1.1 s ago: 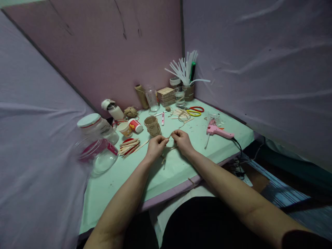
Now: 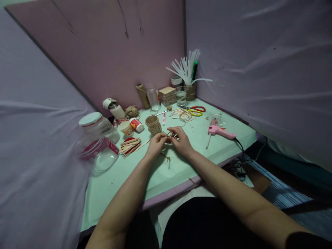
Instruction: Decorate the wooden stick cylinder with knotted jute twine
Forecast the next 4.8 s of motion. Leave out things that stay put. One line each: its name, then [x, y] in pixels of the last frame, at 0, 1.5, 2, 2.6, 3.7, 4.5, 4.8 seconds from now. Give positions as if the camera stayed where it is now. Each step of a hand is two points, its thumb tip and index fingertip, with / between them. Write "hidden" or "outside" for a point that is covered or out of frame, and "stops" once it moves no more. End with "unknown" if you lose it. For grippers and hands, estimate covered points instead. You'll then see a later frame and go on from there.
right hand: [171, 137]/[167, 130] [170, 132]/[170, 135] [170, 132]/[170, 135] [171, 133]/[171, 134] [170, 134]/[171, 135] [175, 128]/[175, 132] [168, 136]/[170, 134]

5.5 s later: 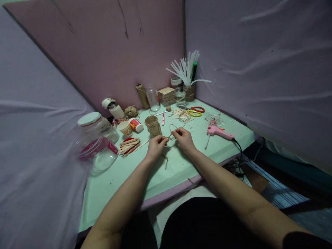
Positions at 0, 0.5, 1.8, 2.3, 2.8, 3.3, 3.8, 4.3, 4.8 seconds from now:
right hand: [172, 131]/[175, 135] [172, 131]/[173, 134] [180, 131]/[178, 131] [181, 130]/[179, 131] [171, 137]/[167, 131] [168, 135]/[169, 137] [170, 134]/[169, 135] stops

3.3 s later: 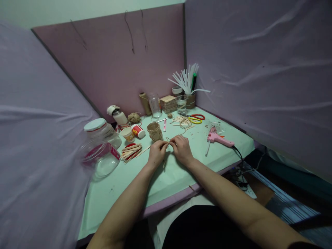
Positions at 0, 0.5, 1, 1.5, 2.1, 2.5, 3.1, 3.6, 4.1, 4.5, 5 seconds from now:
knotted jute twine strand: [169, 143] [169, 143] [170, 146] [171, 145] [171, 145] [170, 145] [170, 144] [170, 144] [170, 144] [170, 144] [167, 150]
left hand: [168, 144]/[170, 144] [168, 144]/[170, 143] [171, 145]/[171, 145] [173, 148]/[171, 145] [171, 143]/[170, 146] [168, 143]/[170, 146] [169, 142]/[170, 145] [170, 141]/[170, 143] [169, 141]/[169, 143] [169, 143]/[170, 144] [169, 146]/[168, 148]

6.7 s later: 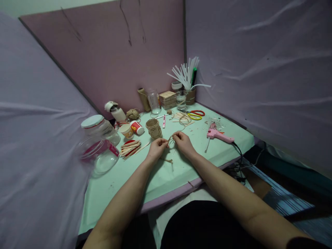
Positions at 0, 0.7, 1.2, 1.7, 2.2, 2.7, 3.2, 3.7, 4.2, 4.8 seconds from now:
right hand: [173, 135]/[172, 137] [173, 136]/[175, 139] [173, 138]/[172, 133] [169, 138]/[169, 141] [174, 133]/[170, 130] [173, 136]/[172, 140] [176, 137]/[175, 140] [170, 139]/[166, 139] [171, 138]/[170, 140] [170, 137]/[170, 136]

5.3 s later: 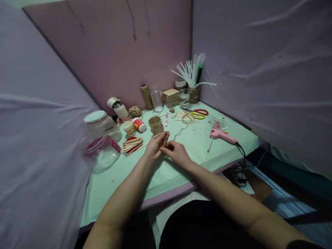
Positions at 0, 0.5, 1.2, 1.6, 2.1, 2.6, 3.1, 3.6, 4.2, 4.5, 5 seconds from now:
left hand: [166, 132]/[166, 132] [160, 133]/[160, 131] [159, 133]/[158, 131] [158, 133]/[158, 132] [161, 131]/[161, 131] [166, 136]/[167, 136] [168, 138]/[170, 137] [171, 139]/[172, 138] [172, 140]/[174, 141] [172, 137]/[173, 142] [170, 137]/[171, 139]
right hand: [162, 148]/[166, 150] [167, 154]/[167, 156] [169, 165]/[170, 170] [170, 165]/[169, 167] [175, 148]/[175, 146] [172, 136]/[168, 132] [171, 135]/[170, 138] [173, 134]/[173, 135] [172, 135]/[173, 135] [173, 134]/[173, 133] [173, 134]/[174, 132]

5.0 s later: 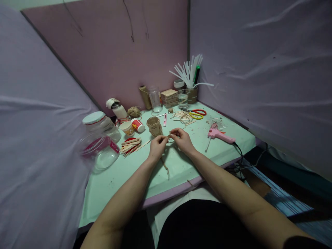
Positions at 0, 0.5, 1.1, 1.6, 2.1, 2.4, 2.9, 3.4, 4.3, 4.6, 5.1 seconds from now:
left hand: [168, 137]/[168, 139] [169, 137]/[170, 137] [168, 138]/[168, 139] [168, 136]/[168, 138] [170, 141]/[168, 142] [169, 140]/[168, 142] [169, 141]/[168, 143] [171, 138]/[170, 141] [168, 138]/[166, 135] [169, 140]/[167, 138] [160, 141]/[157, 145]
right hand: [171, 134]/[171, 133] [171, 135]/[171, 136] [171, 137]/[170, 138] [169, 136]/[170, 137] [174, 132]/[176, 135] [173, 131]/[175, 135] [174, 134]/[175, 137] [171, 133]/[171, 136] [169, 138]/[168, 138] [168, 138]/[170, 140] [173, 130]/[176, 134]

